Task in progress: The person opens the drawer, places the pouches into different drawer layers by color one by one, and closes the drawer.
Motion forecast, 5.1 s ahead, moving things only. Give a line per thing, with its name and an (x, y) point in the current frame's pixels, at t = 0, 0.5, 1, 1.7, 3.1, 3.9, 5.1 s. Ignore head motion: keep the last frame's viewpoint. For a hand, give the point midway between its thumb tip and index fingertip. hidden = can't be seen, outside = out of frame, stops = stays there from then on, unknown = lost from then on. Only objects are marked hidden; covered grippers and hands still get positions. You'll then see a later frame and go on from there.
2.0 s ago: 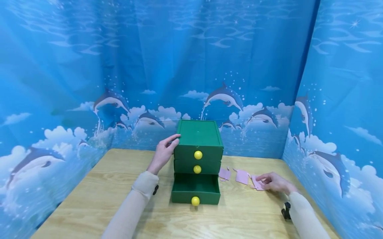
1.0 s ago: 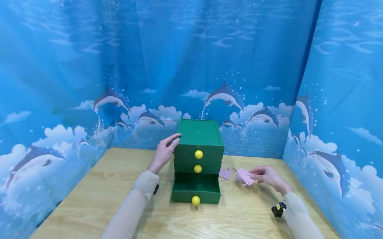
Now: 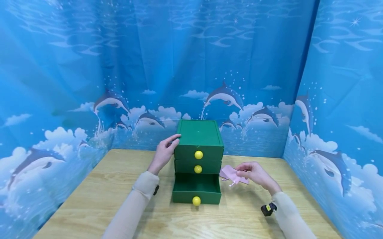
pink drawstring pouch: (230, 173) (226, 175) (218, 177) (208, 178) (197, 185) (196, 187) (196, 188)
right hand: (236, 173) (231, 176) (224, 175) (214, 178) (203, 183) (204, 181) (212, 176)

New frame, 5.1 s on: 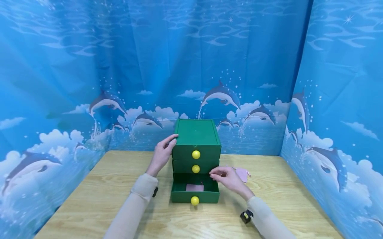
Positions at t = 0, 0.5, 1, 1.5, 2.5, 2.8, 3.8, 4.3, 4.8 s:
right hand: (210, 175) (216, 175) (224, 175) (234, 172) (241, 174) (240, 178) (241, 178) (240, 177) (240, 172)

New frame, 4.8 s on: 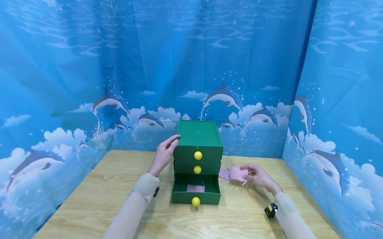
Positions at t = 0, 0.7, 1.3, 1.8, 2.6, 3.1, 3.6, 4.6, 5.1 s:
pink drawstring pouch: (239, 174) (235, 170) (230, 172) (227, 174) (215, 176) (209, 178) (205, 183) (205, 187) (207, 188)
right hand: (242, 174) (238, 169) (235, 170) (230, 171) (219, 173) (213, 175) (208, 178) (209, 182) (211, 179)

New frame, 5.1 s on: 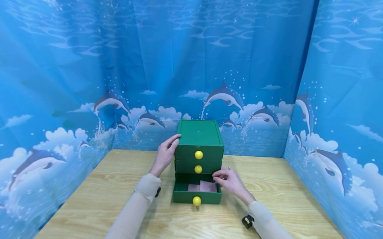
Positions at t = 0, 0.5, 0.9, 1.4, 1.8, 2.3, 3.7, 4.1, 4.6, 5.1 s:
right hand: (212, 179) (215, 177) (220, 172) (225, 172) (226, 175) (230, 172) (228, 179) (228, 180) (228, 179) (230, 172)

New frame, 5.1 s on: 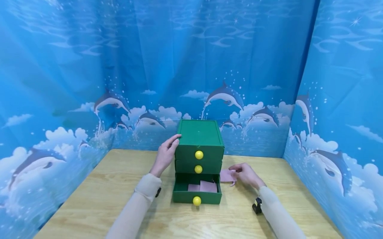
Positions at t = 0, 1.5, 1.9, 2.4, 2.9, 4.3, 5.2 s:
pink drawstring pouch: (228, 176) (231, 167) (230, 169) (226, 172) (219, 174) (204, 180) (194, 183)
right hand: (230, 172) (234, 164) (233, 166) (229, 169) (221, 170) (208, 175) (198, 178)

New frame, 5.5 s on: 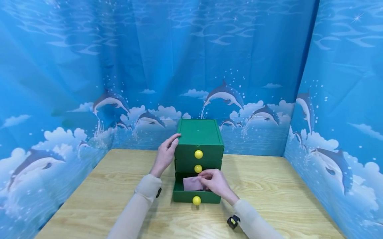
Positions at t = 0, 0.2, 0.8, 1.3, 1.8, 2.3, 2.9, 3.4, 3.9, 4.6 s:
right hand: (197, 178) (196, 180) (199, 177) (201, 176) (199, 182) (197, 195) (195, 202) (194, 203) (194, 202) (193, 196)

